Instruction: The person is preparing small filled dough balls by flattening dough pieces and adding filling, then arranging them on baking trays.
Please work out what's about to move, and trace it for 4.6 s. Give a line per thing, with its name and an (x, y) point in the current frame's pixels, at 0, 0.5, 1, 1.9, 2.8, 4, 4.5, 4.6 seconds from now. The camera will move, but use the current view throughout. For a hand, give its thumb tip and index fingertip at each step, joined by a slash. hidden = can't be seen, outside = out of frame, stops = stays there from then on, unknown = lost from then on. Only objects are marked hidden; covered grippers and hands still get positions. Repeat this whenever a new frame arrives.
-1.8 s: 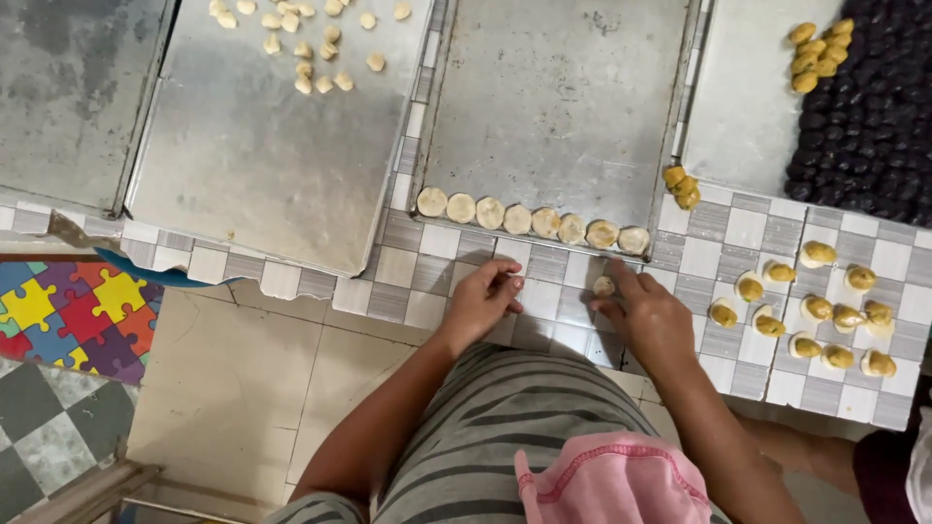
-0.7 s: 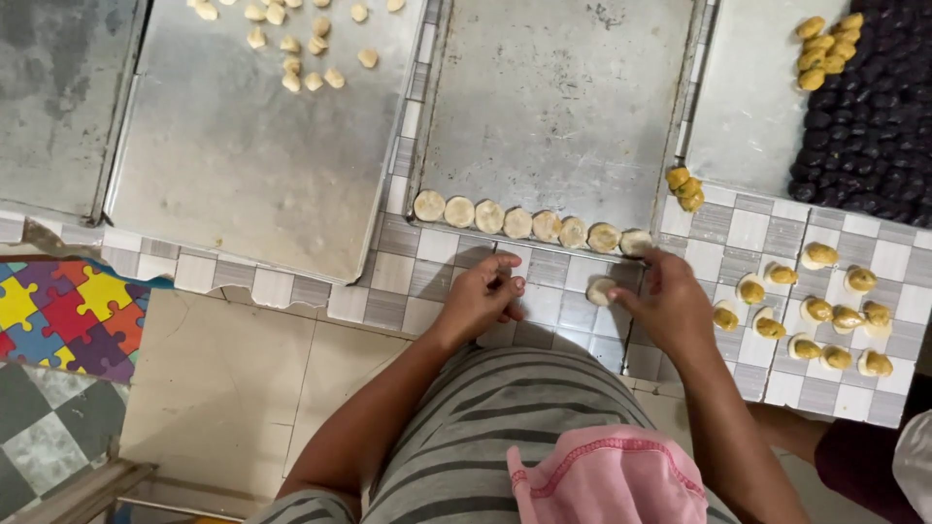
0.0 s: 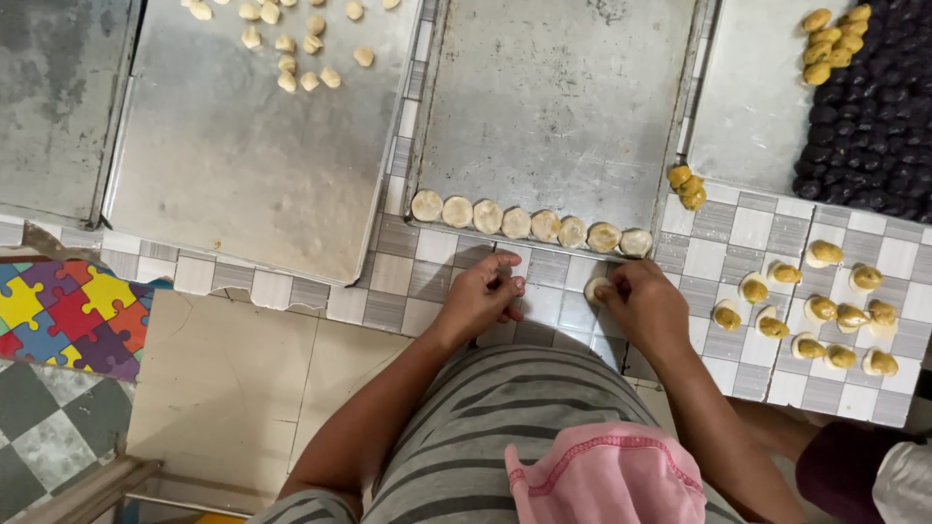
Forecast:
filled dough piece: (597, 291) (598, 299) (641, 203) (635, 214) stops
filled dough piece: (753, 290) (753, 290) (753, 290) (753, 290) (753, 290) (734, 304) (813, 347) (804, 326)
left hand: (520, 279)/(519, 262) (521, 280)/(519, 265) (523, 279)/(522, 262) (521, 278)/(522, 261) (520, 276)/(520, 262) (622, 311)/(626, 269) (788, 341)/(786, 340) (789, 324)/(791, 317)
right hand: (598, 295)/(613, 284) (602, 314)/(602, 296) (658, 230)/(667, 226) (643, 219)/(649, 207) (629, 251)/(664, 202) (725, 316)/(733, 300) (803, 365)/(834, 336) (802, 338)/(802, 283)

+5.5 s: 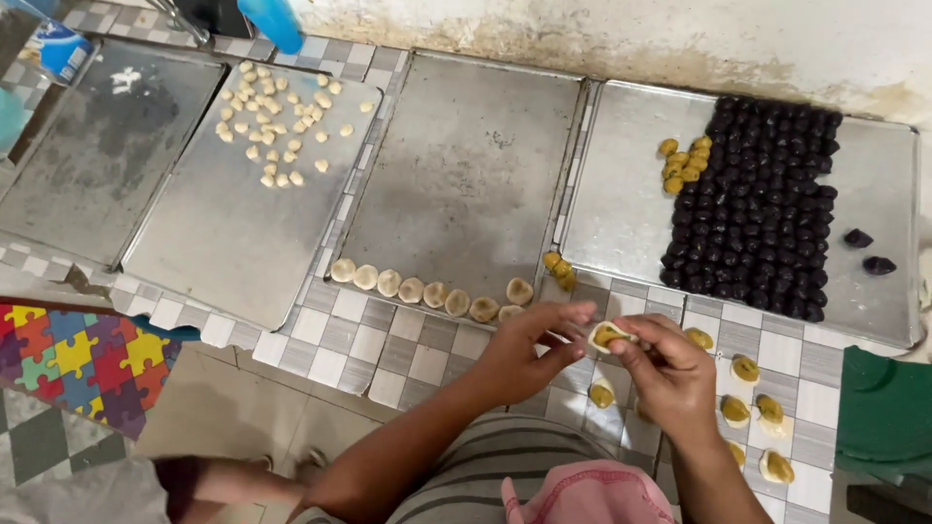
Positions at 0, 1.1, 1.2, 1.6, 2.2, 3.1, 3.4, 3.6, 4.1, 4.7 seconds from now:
filled dough piece: (607, 336) (595, 328) (597, 329) (589, 323) (590, 321) (584, 313) (579, 318) (582, 315) (597, 317) (596, 317)
left hand: (581, 351)/(593, 306) (587, 332)/(580, 318) (587, 333)/(584, 317) (588, 342)/(581, 303) (470, 345)/(468, 318) (454, 339)/(457, 323) stops
right hand: (613, 349)/(616, 323) (618, 349)/(602, 315) (606, 351)/(604, 315) (591, 337)/(594, 309) (587, 340)/(590, 301) (592, 336)/(605, 316) (587, 335)/(585, 317) (575, 277)/(602, 227) (600, 317)/(616, 271) (600, 324)/(605, 309)

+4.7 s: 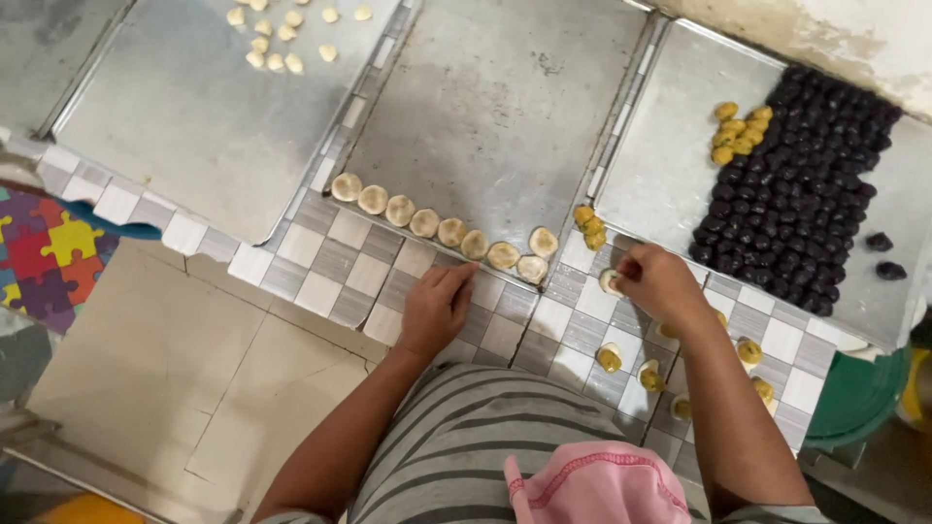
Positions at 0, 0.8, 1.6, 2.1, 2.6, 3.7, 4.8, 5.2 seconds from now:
filled dough piece: (612, 281) (509, 219) (507, 223) (528, 237) (521, 232) stops
filled dough piece: (718, 319) (718, 319) (718, 319) (718, 319) (718, 319) (648, 392) (705, 378) (701, 379)
left hand: (469, 281)/(475, 266) (398, 301)/(410, 283) (378, 267)/(392, 252) (380, 261)/(393, 249) (385, 260)/(398, 250) (613, 393)/(625, 334) (694, 393)/(699, 355) (690, 387)/(707, 369)
right hand: (616, 288)/(623, 274) (516, 256)/(513, 238) (511, 234)/(515, 217) (531, 236)/(529, 213) (479, 265)/(515, 220) (626, 396)/(636, 389) (713, 390)/(696, 382) (689, 373)/(701, 360)

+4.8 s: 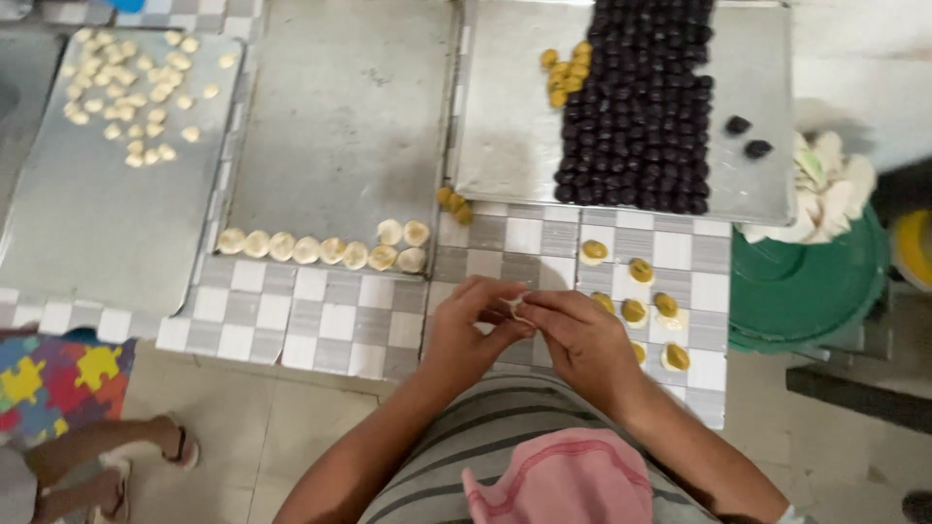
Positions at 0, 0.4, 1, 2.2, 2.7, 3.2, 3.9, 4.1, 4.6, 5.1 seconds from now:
filled dough piece: (517, 307) (525, 309) (511, 316) (392, 310) (396, 296) (392, 301) (410, 303) (421, 308) (400, 309) (379, 207)
left hand: (533, 325)/(523, 288) (517, 320)/(521, 299) (506, 337)/(503, 302) (375, 307)/(391, 304) (327, 304)/(327, 286) (260, 291)/(259, 274) (244, 292)/(248, 274) stops
right hand: (536, 316)/(516, 314) (532, 308)/(536, 293) (523, 319)/(518, 307) (358, 337)/(346, 296) (381, 300)/(385, 291) (373, 307)/(376, 290) (388, 303)/(413, 282) (398, 310)/(421, 295) (369, 316)/(388, 302) (346, 228)/(338, 222)

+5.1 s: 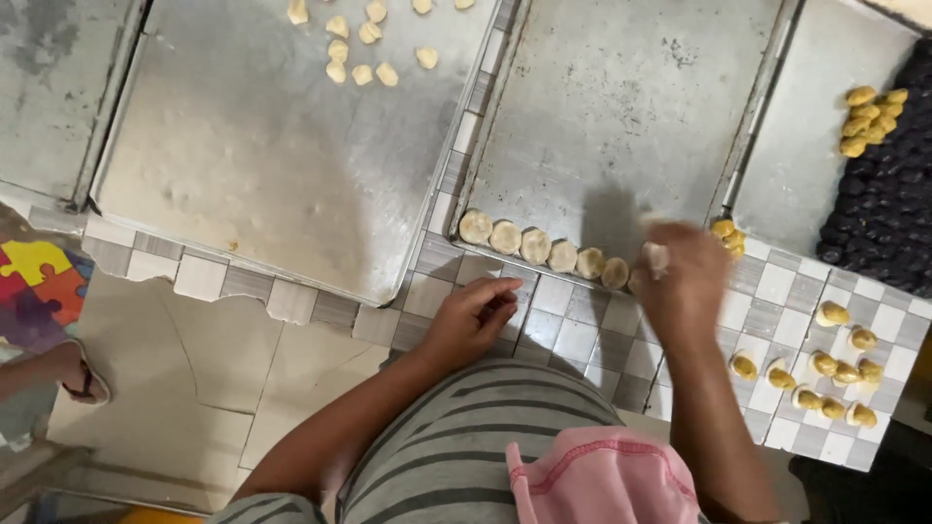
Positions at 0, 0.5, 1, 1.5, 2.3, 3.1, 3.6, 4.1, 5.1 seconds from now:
filled dough piece: (654, 227) (615, 223) stops
filled dough piece: (744, 367) (744, 367) (716, 360) (805, 404) (796, 379) (804, 406) (786, 380) (804, 393) (697, 359)
left hand: (513, 308)/(521, 281) (514, 311)/(517, 287) (600, 351)/(608, 333) (816, 443)/(820, 415) (831, 433)/(822, 384) (846, 439)/(843, 429) (819, 425)/(819, 407) (825, 425)/(826, 417) (691, 372)/(689, 347)
right hand: (646, 257)/(633, 246) (758, 360)/(767, 330) (728, 387)/(736, 366) (837, 448)/(867, 420) (827, 411)/(829, 385) (845, 419)/(848, 418) (824, 405)/(835, 399) (854, 442)/(888, 413) (734, 399)/(740, 384)

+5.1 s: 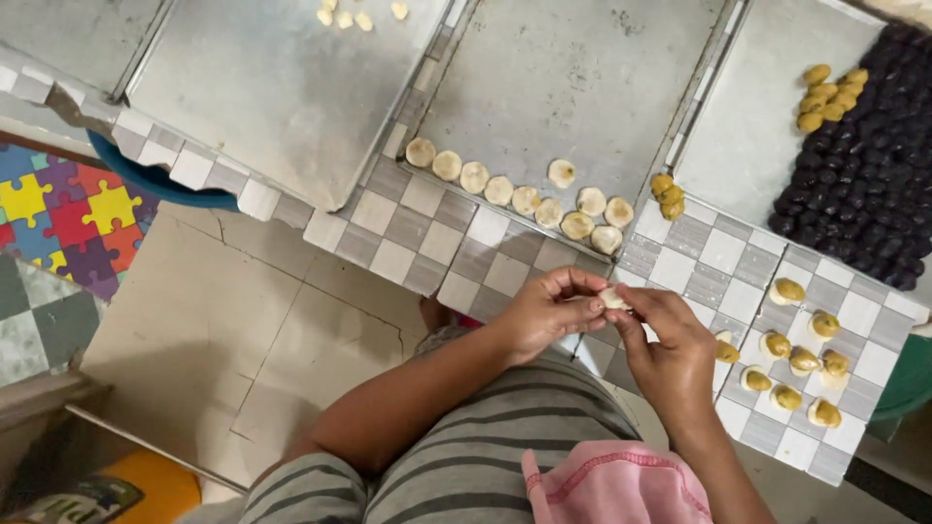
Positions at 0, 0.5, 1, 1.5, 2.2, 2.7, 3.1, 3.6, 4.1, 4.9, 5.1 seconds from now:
filled dough piece: (613, 298) (566, 277) (557, 270) (548, 263) (567, 282) (557, 274) (561, 209) (564, 177) (564, 185) (556, 179) (551, 178)
left hand: (599, 303)/(604, 284) (544, 262)/(548, 266) (474, 243)/(483, 229) (468, 236)/(479, 222) (467, 239)/(482, 223) stops
right hand: (615, 307)/(619, 289) (560, 282)/(573, 274) (557, 280)/(560, 272) (551, 215)/(613, 184) (562, 285)/(590, 275) (551, 284)/(570, 268) (554, 225)/(560, 214) (572, 180)/(579, 162) (570, 190)/(569, 178) (525, 221)/(560, 181) (527, 203)/(558, 161)

